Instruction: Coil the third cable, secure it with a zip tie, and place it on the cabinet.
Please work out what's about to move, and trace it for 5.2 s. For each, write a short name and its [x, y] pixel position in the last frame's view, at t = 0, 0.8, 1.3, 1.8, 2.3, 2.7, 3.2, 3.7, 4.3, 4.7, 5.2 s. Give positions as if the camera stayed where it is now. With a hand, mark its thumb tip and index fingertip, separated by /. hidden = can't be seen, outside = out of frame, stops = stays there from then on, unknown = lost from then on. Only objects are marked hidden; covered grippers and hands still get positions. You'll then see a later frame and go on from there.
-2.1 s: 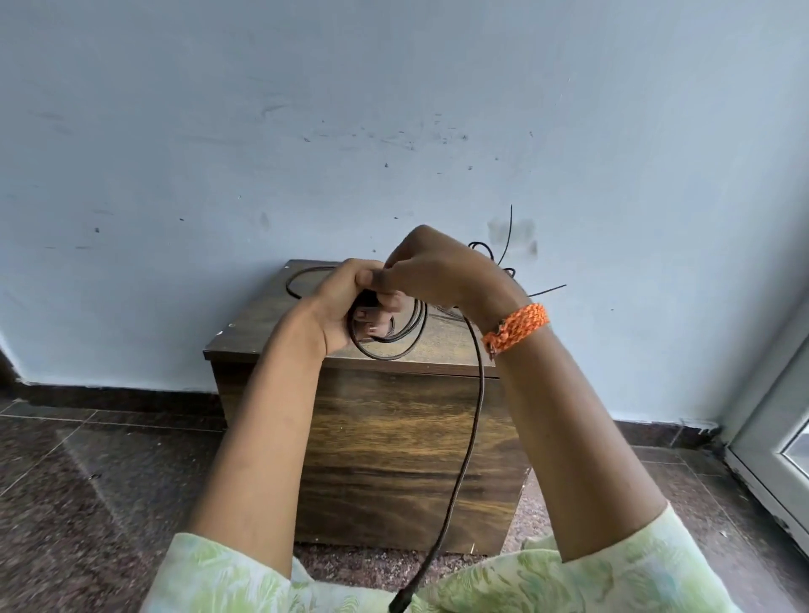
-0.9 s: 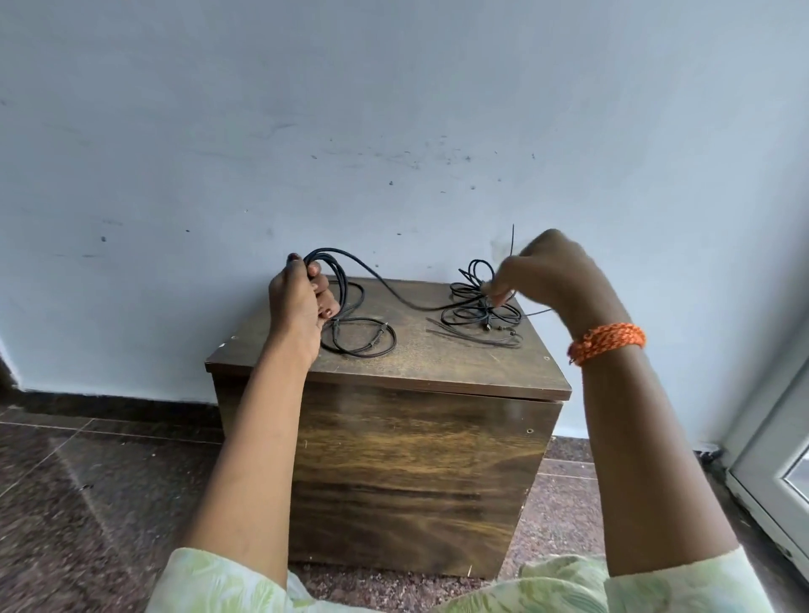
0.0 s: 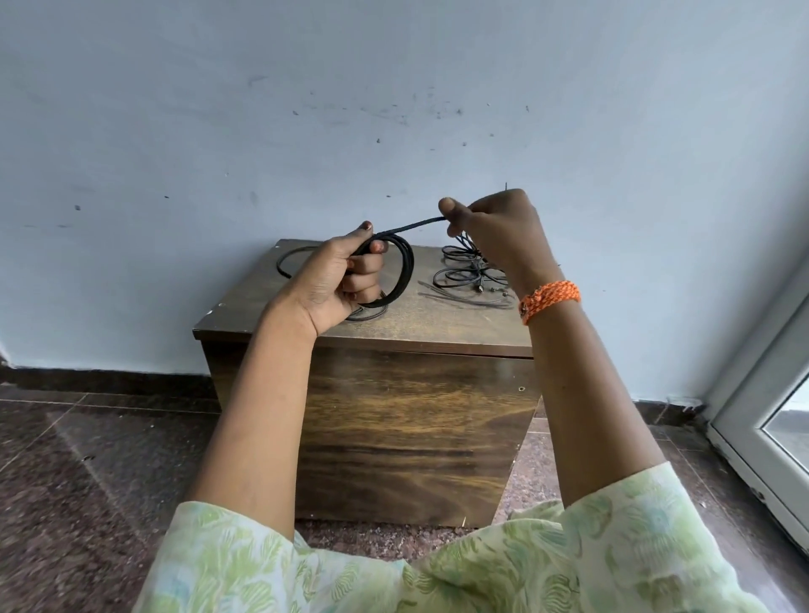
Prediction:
black USB cable: [386, 268] [381, 229] [404, 272] [415, 268] [408, 276] [385, 287] [389, 295] [362, 288] [334, 273] [354, 260] [364, 255]
black zip tie: [463, 297] [463, 297] [463, 297] [463, 297] [463, 297] [463, 297] [435, 276] [430, 257] [381, 251] [381, 261] [382, 273]
left hand: [367, 223]/[369, 248] [365, 223]/[380, 223] [398, 260]/[405, 259] [404, 246]/[424, 246] [383, 263]/[393, 255] [359, 274]/[367, 270] [365, 282]/[373, 282] [334, 272]/[340, 271] [305, 266]/[309, 260] [326, 255]/[329, 250] [344, 251]/[353, 261]
right hand: [444, 200]/[452, 235] [397, 270]/[396, 281] [400, 227]/[398, 224] [423, 220]/[431, 230] [435, 231]/[437, 235] [469, 300]/[469, 296] [460, 281]/[453, 288] [453, 256]/[442, 255] [376, 255]/[378, 271] [365, 292]/[358, 317] [365, 280]/[365, 293]

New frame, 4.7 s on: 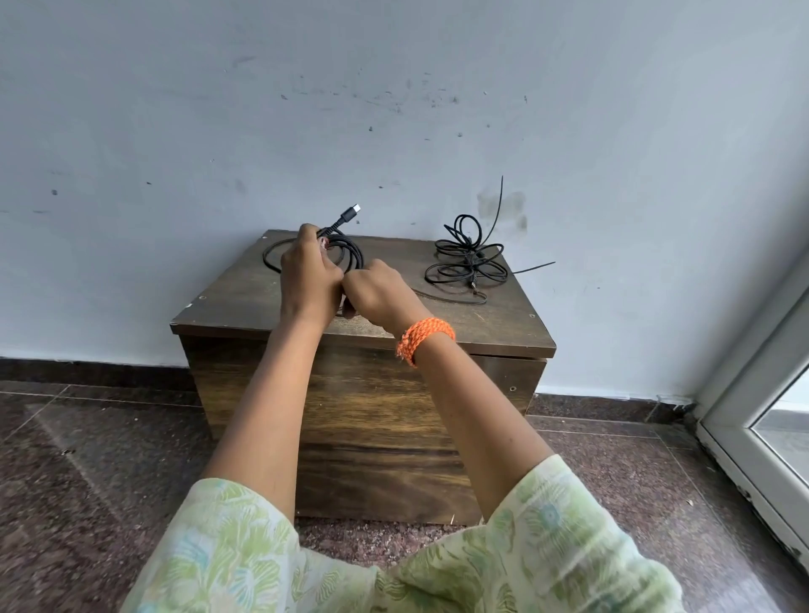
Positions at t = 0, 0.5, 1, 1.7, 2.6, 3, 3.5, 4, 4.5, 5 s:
black USB cable: [341, 253] [352, 248] [338, 247] [323, 267] [323, 264] [330, 262] [344, 264] stops
black zip tie: [355, 261] [355, 274] [338, 263] [318, 255] [313, 239] [350, 238] [372, 250] [373, 258] stops
left hand: [311, 247]/[315, 241] [330, 243]/[340, 254] [315, 218]/[332, 247] [293, 225]/[297, 245] [296, 223]/[301, 237] [315, 225]/[321, 236] [341, 233]/[341, 243] [342, 226]/[344, 236] stops
right hand: [351, 287]/[343, 314] [351, 274]/[351, 289] [344, 261]/[331, 273] [360, 264]/[357, 268] [337, 243]/[318, 245] [366, 179]/[367, 189] [381, 194]/[380, 201] [371, 208]/[368, 200] [363, 201]/[361, 195] [368, 201]/[366, 195]

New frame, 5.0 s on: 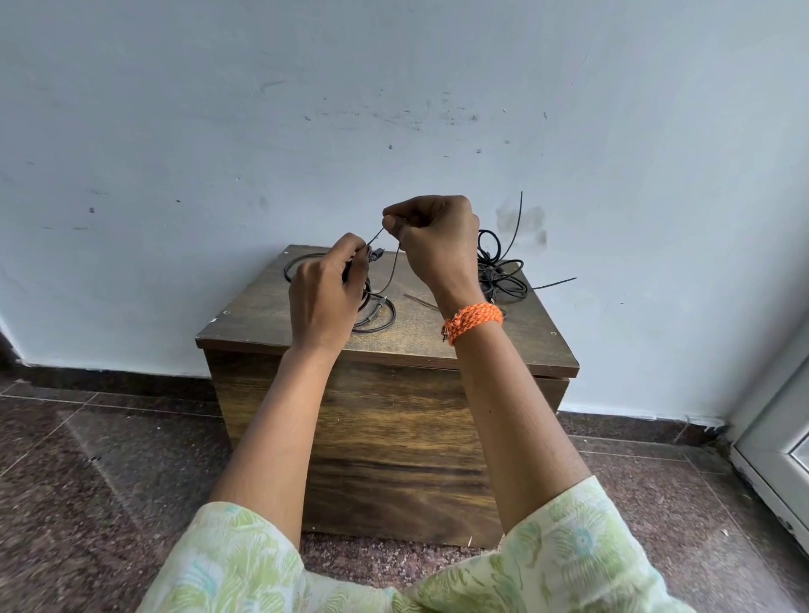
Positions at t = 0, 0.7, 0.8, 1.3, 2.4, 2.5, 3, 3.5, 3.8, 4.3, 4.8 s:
black USB cable: [364, 283] [364, 283] [364, 283] [361, 283] [367, 283] [367, 283] [367, 283] [365, 286] [366, 292] [365, 302] [371, 319]
black zip tie: [391, 274] [392, 273] [390, 273] [386, 274] [394, 268] [394, 267] [395, 271] [398, 253] [387, 250] [384, 253] [393, 258]
left hand: [362, 247]/[363, 252] [361, 246]/[361, 254] [362, 245]/[362, 254] [357, 241]/[357, 252] [366, 241]/[366, 245] [365, 242]/[367, 245] [365, 240]/[365, 243] [371, 236]/[376, 246] [376, 248]/[382, 253] [383, 261]/[389, 267] [391, 283]/[394, 286]
right hand: [389, 220]/[387, 214] [393, 221]/[391, 212] [388, 222]/[394, 209] [380, 226]/[381, 221] [391, 211]/[389, 213] [392, 211]/[390, 212] [382, 217]/[382, 216] [391, 218]/[388, 230] [388, 241]/[392, 244] [396, 229]/[395, 230] [394, 243]/[397, 255]

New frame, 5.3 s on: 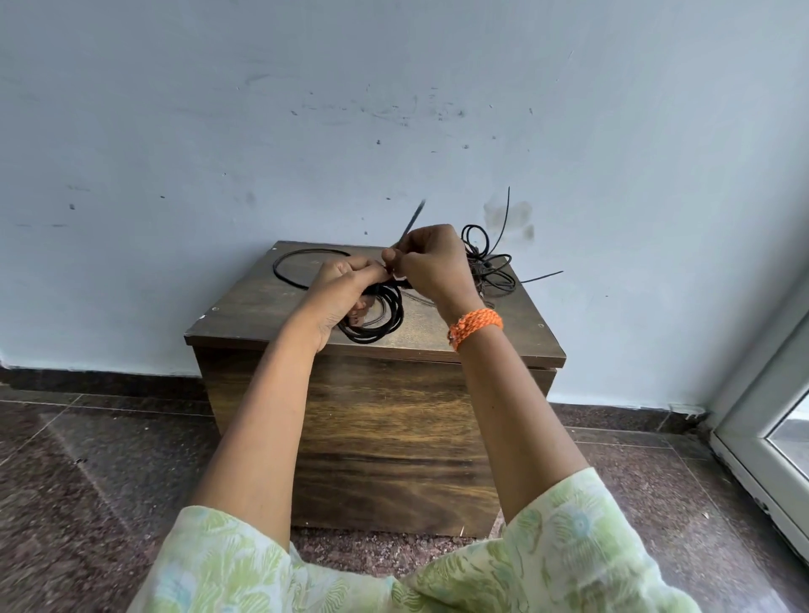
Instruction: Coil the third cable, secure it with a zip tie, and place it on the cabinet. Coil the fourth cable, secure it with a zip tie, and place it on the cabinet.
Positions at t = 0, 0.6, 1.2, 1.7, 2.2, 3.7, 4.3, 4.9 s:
black USB cable: [372, 311] [383, 313] [365, 246] [394, 222] [386, 237] [373, 250] stops
black USB cable: [301, 267] [301, 267] [301, 267] [301, 267] [301, 267] [361, 297] [378, 301] [366, 232]
black zip tie: [404, 235] [374, 209] [306, 170] [360, 194] [436, 215] [423, 224] stops
left hand: [390, 272]/[394, 282] [383, 267]/[390, 273] [328, 191]/[342, 208] [373, 219]/[379, 228] [344, 271]/[328, 246] [328, 253]/[330, 279] [345, 249]/[348, 272] [296, 249]/[299, 257]
right hand: [392, 261]/[396, 267] [378, 254]/[388, 266] [359, 242]/[360, 229] [389, 248]/[388, 256] [401, 240]/[406, 243] [387, 236]/[383, 260] [359, 255]/[355, 278] [443, 210]/[451, 221]

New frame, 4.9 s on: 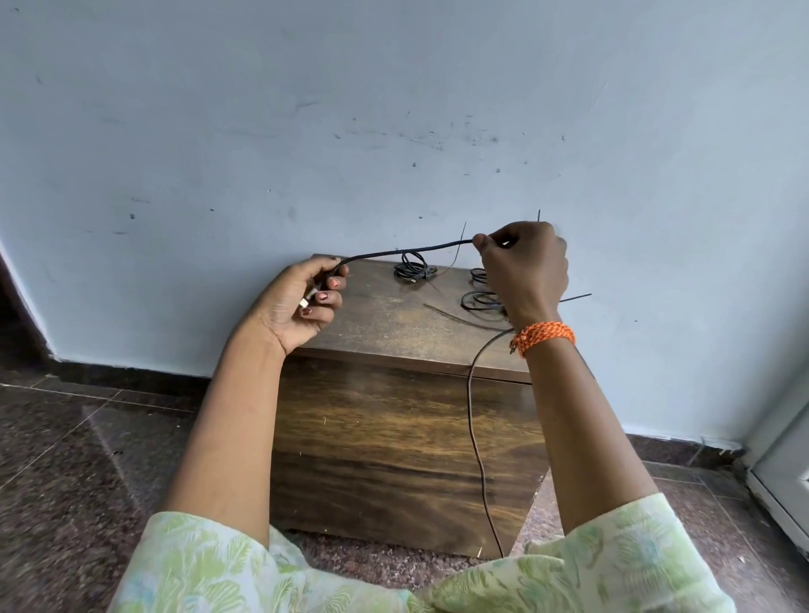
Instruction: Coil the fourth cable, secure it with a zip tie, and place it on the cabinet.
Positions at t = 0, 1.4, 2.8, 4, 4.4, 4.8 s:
black USB cable: [411, 250] [390, 271] [416, 319] [327, 273] [351, 285] [411, 318]
left hand: [339, 263]/[342, 270] [367, 243]/[366, 262] [405, 274]/[405, 288] [307, 254]/[300, 262] [331, 260]/[331, 268] [407, 275]/[414, 291]
right hand: [478, 231]/[484, 242] [487, 211]/[492, 254] [419, 256]/[434, 289] [533, 246]/[537, 260] [492, 275]/[489, 287] [416, 275]/[424, 299]

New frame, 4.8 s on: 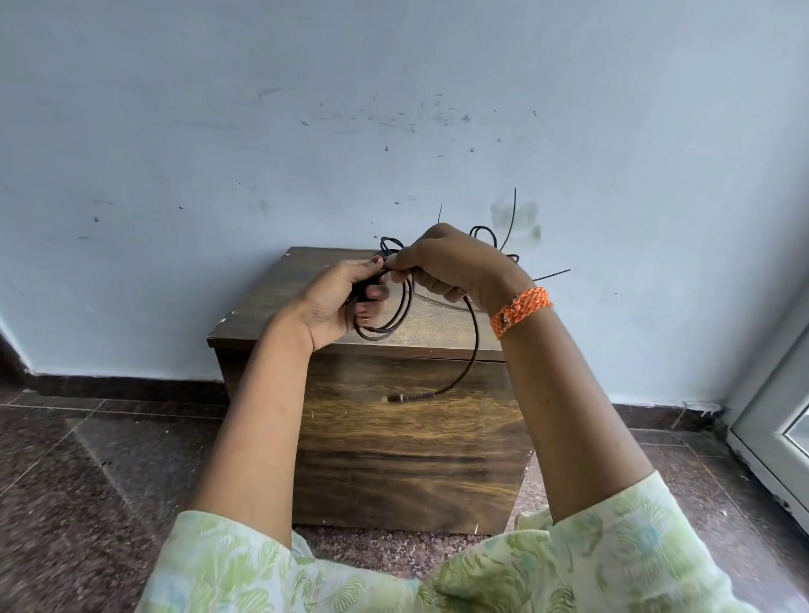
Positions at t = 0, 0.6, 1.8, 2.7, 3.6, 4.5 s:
black USB cable: [383, 305] [395, 302] [393, 321] [391, 284] [363, 272] [409, 290]
left hand: [382, 262]/[390, 277] [391, 262]/[387, 282] [396, 283]/[400, 290] [372, 240]/[376, 259] [366, 240]/[369, 258] [397, 268]/[408, 263]
right hand: [391, 261]/[399, 284] [456, 214]/[458, 245] [386, 284]/[400, 311] [430, 223]/[448, 250] [359, 260]/[359, 258] [420, 244]/[428, 255]

